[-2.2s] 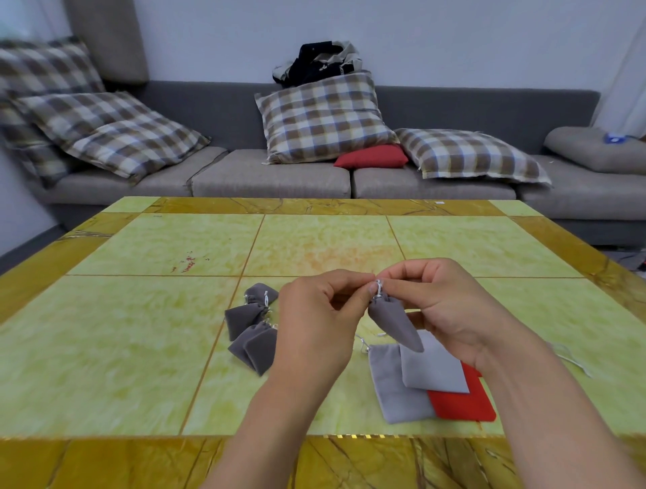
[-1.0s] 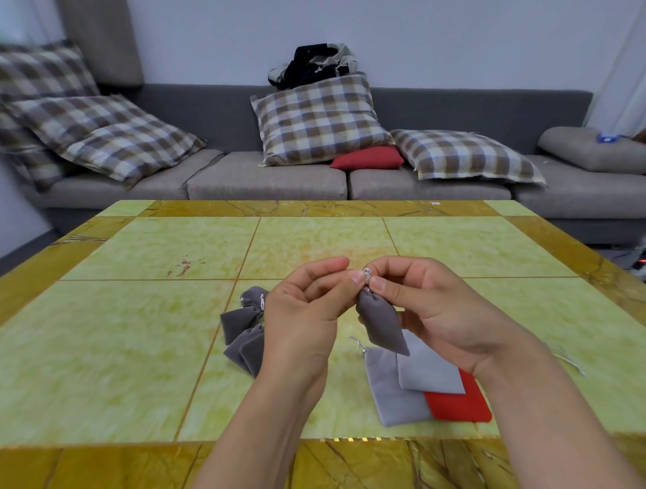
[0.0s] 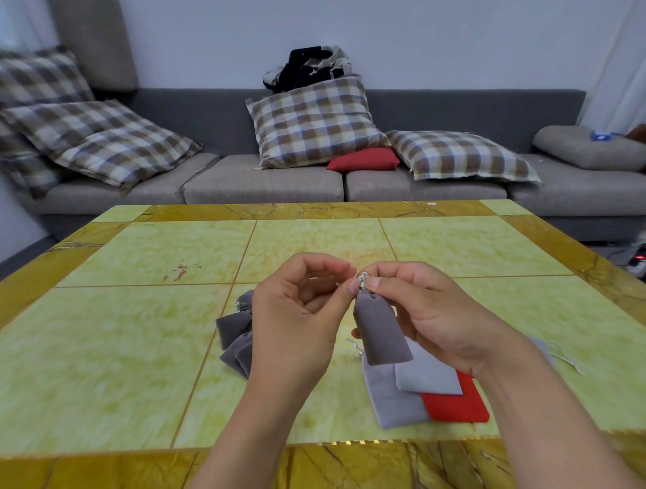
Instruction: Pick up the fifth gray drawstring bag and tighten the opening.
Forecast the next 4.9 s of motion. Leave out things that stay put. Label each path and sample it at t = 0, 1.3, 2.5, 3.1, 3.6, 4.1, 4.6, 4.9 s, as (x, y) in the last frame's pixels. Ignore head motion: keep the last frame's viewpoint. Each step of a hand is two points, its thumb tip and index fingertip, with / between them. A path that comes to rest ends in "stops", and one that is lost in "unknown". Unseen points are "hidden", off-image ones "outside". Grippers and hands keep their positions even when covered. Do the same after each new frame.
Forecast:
dark gray drawstring bag: (380, 328) (376, 338) (375, 318) (357, 321) (369, 330) (350, 332) (353, 325) (351, 323)
left hand: (361, 283)/(349, 271) (356, 303)/(355, 305) (353, 277)/(359, 276) (330, 274)/(338, 281) (342, 303)/(332, 305) (339, 286)/(340, 292) (323, 287)/(331, 289) (323, 286)/(330, 285)
right hand: (358, 281)/(349, 299) (351, 293)/(344, 310) (360, 254)/(361, 274) (360, 264)/(361, 287) (351, 278)/(354, 300) (348, 290)/(347, 310) (348, 286)/(354, 304) (349, 284)/(354, 302)

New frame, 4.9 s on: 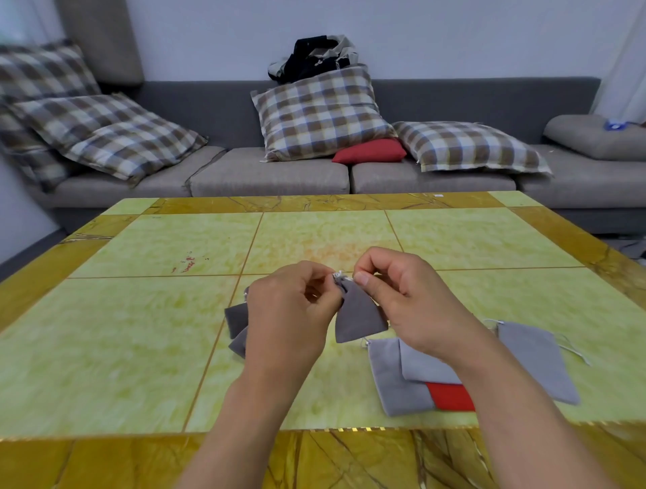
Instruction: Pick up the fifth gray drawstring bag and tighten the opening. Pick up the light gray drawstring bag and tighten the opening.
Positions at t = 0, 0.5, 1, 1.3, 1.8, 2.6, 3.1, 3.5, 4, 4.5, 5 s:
dark gray drawstring bag: (357, 313) (293, 330) (297, 320) (299, 314) stops
light gray drawstring bag: (424, 365) (424, 365) (431, 357) (414, 324) (362, 327) (364, 316) (352, 301) (344, 319) (373, 360) (366, 337) (340, 351)
left hand: (330, 275)/(337, 275) (263, 302)/(270, 307) (346, 309)/(336, 298) (394, 362)/(379, 327) (323, 262)/(339, 268) (265, 250)/(276, 271) (311, 254)/(322, 231) (329, 246)/(347, 256) (357, 266)/(350, 299) (341, 259)/(358, 288) (350, 299)/(349, 280)
right hand: (356, 274)/(361, 291) (385, 303)/(387, 307) (423, 346)/(425, 329) (423, 304)/(431, 299) (370, 286)/(364, 271) (405, 232)/(422, 256) (368, 260)/(357, 248) (368, 251)/(354, 247) (355, 265)/(341, 264) (358, 264)/(353, 253) (336, 322)/(347, 315)

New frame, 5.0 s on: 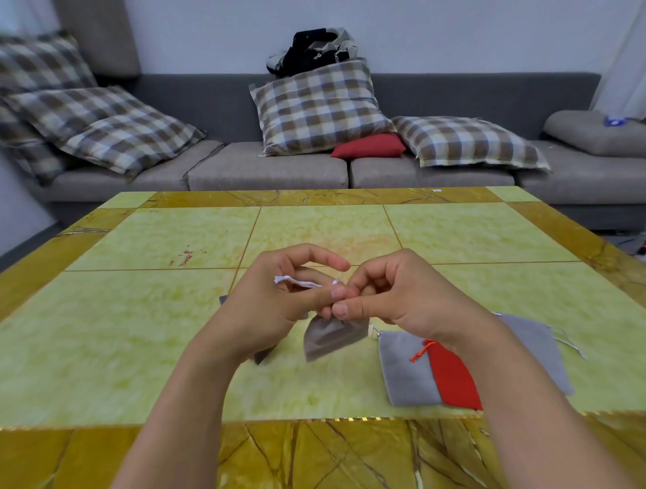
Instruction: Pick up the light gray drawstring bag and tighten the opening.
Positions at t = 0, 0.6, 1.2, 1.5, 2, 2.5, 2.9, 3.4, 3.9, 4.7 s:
light gray drawstring bag: (334, 335) (340, 328) (337, 300) (346, 283) (343, 292) (346, 296) (351, 309) (357, 336) (335, 315) (340, 329)
left hand: (346, 290)/(346, 271) (333, 264)/(335, 259) (308, 264)/(317, 266) (322, 244)/(321, 280) (321, 243)/(315, 285) (338, 269)/(340, 303) (353, 282)/(351, 307) (350, 278)/(357, 298) (329, 265)/(346, 282) (347, 273)/(356, 290)
right hand: (332, 312)/(344, 306) (344, 271)/(333, 268) (379, 244)/(384, 257) (370, 238)/(381, 249) (386, 245)/(377, 241) (354, 287)/(364, 304) (351, 291)/(365, 308) (360, 292)/(372, 305) (357, 273)/(354, 284) (356, 269)/(363, 284)

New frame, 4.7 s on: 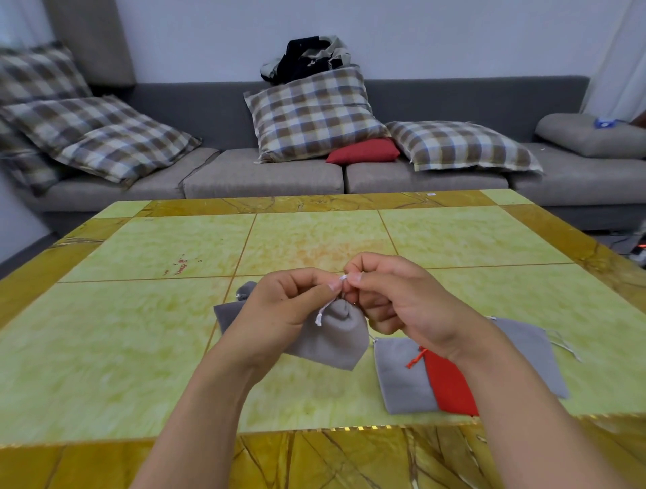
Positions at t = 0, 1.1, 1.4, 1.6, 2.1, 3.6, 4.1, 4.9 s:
light gray drawstring bag: (333, 338) (342, 358) (357, 372) (362, 350) (349, 314) (341, 330) (359, 330) (373, 337)
left hand: (339, 281)/(349, 298) (353, 315)/(343, 288) (360, 323)/(350, 284) (355, 299)/(347, 278) (330, 273)/(338, 265) (338, 272)/(339, 267) (338, 274)/(341, 264) (350, 292)/(359, 280)
right hand: (348, 277)/(356, 292) (335, 314)/(343, 313) (340, 306)/(343, 307) (348, 295)/(344, 300) (336, 276)/(331, 281) (330, 289)/(328, 287) (353, 274)/(341, 286) (344, 278)/(336, 298)

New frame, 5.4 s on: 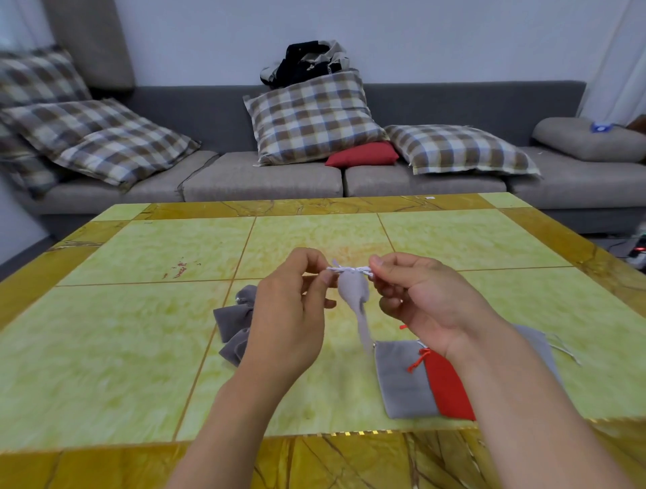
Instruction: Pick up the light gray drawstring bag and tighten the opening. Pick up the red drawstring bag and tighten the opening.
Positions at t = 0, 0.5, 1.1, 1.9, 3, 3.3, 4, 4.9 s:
light gray drawstring bag: (356, 301) (348, 306) (258, 315) (233, 335) stops
red drawstring bag: (440, 370) (440, 370) (453, 351) (347, 301) (331, 399) (316, 406) (347, 306) (343, 292)
left hand: (324, 268)/(331, 272) (327, 260)/(333, 259) (276, 306)/(230, 289) (360, 269)/(358, 266) (318, 301)/(316, 302) (323, 304)/(320, 315) (325, 260)/(327, 262) (282, 255)/(294, 259)
right hand: (366, 261)/(375, 274) (366, 259)/(365, 273) (437, 336)/(429, 311) (351, 260)/(338, 240) (337, 379)/(347, 349) (320, 428)/(318, 397) (346, 284)/(328, 290) (392, 227)/(389, 260)

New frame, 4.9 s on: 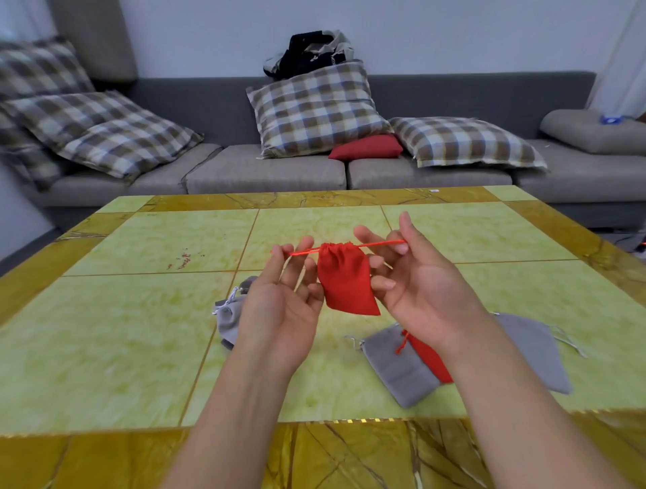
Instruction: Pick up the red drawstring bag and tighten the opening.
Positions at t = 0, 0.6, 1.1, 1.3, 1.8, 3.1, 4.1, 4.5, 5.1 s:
red drawstring bag: (346, 279) (335, 321) (383, 325) (364, 322) (350, 319) (351, 330) (353, 299) (344, 319) (342, 327)
left hand: (285, 245)/(297, 249) (310, 229)/(334, 248) (347, 259)/(370, 278) (365, 265)/(361, 293) (342, 257)/(354, 277) (342, 276)/(351, 256) (341, 265)/(328, 275) (339, 286)/(337, 310) (345, 267)/(356, 284)
right hand: (396, 216)/(393, 249) (368, 256)/(363, 255) (347, 266)/(339, 258) (348, 255)/(334, 256) (357, 264)/(360, 257) (354, 266)/(346, 274) (371, 236)/(385, 260) (356, 298)/(353, 292) (358, 291)/(361, 302)

